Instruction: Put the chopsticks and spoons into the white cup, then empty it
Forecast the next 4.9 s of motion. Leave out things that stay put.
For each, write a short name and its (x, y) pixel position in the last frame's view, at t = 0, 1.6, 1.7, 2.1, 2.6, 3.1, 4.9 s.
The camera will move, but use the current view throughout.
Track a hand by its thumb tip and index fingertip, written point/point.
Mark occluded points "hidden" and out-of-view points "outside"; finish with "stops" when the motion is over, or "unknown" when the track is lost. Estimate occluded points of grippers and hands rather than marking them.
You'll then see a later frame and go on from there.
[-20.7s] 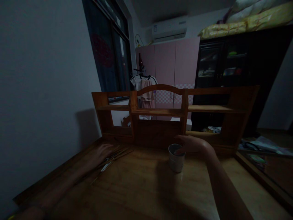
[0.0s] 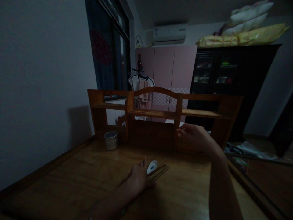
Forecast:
white cup: (111, 141) (162, 143) (164, 142) (174, 147) (174, 154) (172, 154) (169, 155)
pair of wooden chopsticks: (151, 177) (145, 181) (145, 181) (145, 181) (145, 181) (145, 181) hidden
wooden chopsticks: (150, 174) hidden hidden (140, 180) (140, 180) (140, 180) hidden
white ceramic spoon: (151, 168) hidden hidden (146, 158) stops
right hand: (179, 131)/(181, 134) (160, 152)/(160, 124) (162, 152)/(162, 127) (173, 148)/(174, 138) (176, 157)/(174, 145) (178, 161)/(171, 144) unknown

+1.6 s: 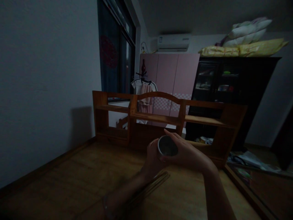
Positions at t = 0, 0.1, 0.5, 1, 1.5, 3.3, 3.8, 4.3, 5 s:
white cup: (167, 150) (168, 149) (178, 154) (177, 161) (174, 161) stops
pair of wooden chopsticks: (149, 189) (149, 189) (149, 189) (149, 189) (149, 189) hidden (141, 190) (151, 159) (158, 163)
right hand: (164, 159)/(165, 130) (167, 159)/(166, 133) (176, 155)/(177, 145) (179, 164)/(177, 152) (181, 169)/(174, 151) unknown

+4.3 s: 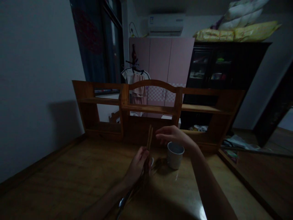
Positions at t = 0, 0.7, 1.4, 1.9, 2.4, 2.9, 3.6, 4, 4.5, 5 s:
pair of wooden chopsticks: (147, 154) (156, 158) (159, 155) (159, 156) (159, 156) (157, 155) (156, 154) (155, 152) (187, 120) (179, 137)
left hand: (149, 151)/(150, 153) (159, 164)/(162, 165) (160, 171)/(159, 172) (160, 172)/(159, 173) (160, 173)/(159, 174) (161, 173)/(162, 174) (160, 172)/(161, 173) (160, 170)/(160, 168) (154, 161)/(159, 166) (153, 161)/(158, 169)
right hand: (158, 137)/(157, 135) (154, 149)/(153, 148) (159, 142)/(160, 143) (159, 142)/(159, 142) (159, 144)/(159, 144) (158, 150)/(159, 150) (155, 155)/(157, 155) (153, 149)/(155, 150) (187, 120)/(186, 120) (178, 135)/(179, 137)

